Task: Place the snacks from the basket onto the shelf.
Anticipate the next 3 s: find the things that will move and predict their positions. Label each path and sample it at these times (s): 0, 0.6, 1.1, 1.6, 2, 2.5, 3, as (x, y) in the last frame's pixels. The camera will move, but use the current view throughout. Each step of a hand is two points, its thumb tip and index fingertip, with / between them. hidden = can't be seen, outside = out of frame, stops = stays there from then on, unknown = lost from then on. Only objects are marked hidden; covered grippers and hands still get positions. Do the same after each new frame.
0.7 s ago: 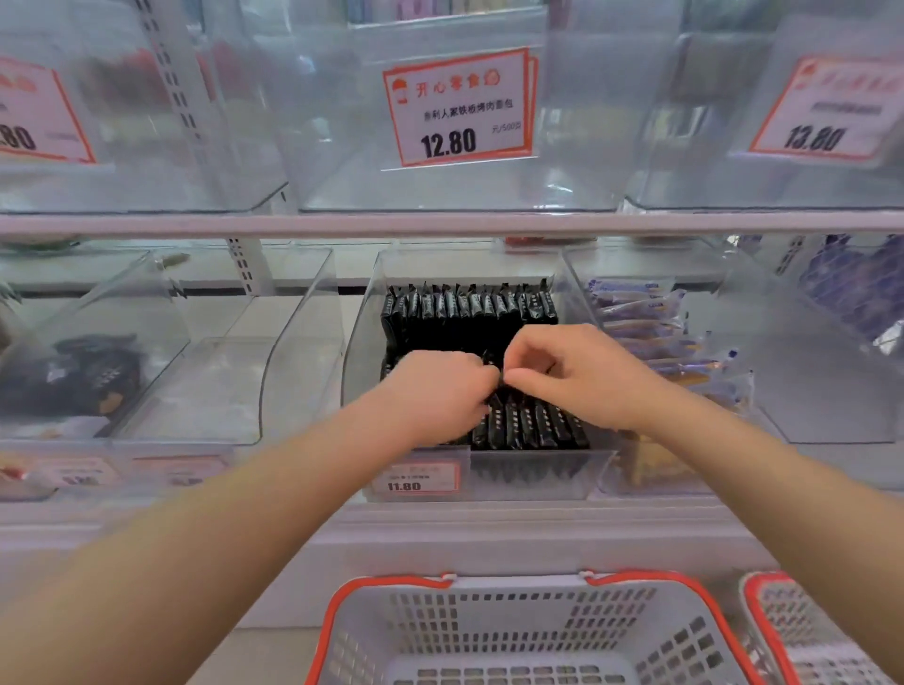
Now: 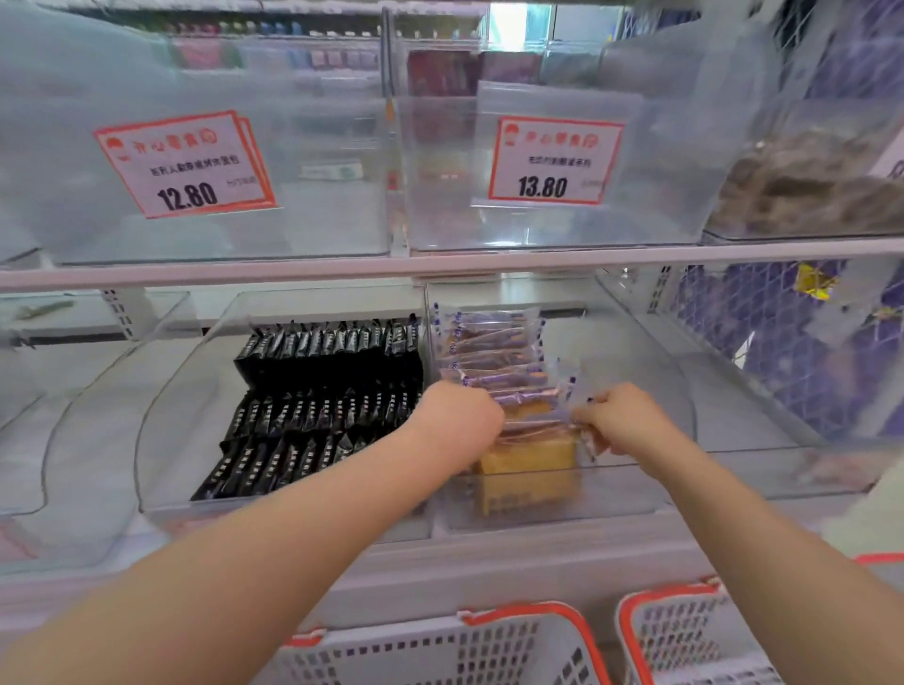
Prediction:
left hand: (474, 417)/(477, 413) (482, 436)/(463, 407) (537, 367)/(523, 328) (528, 387)/(499, 336) (527, 399)/(512, 378) (472, 406)/(486, 385) (398, 487)/(392, 485)
right hand: (573, 420)/(588, 437) (588, 381)/(582, 389) (544, 325)/(528, 333) (536, 334)/(539, 346) (516, 375)/(517, 372) (521, 415)/(524, 398) (460, 480)/(451, 479)

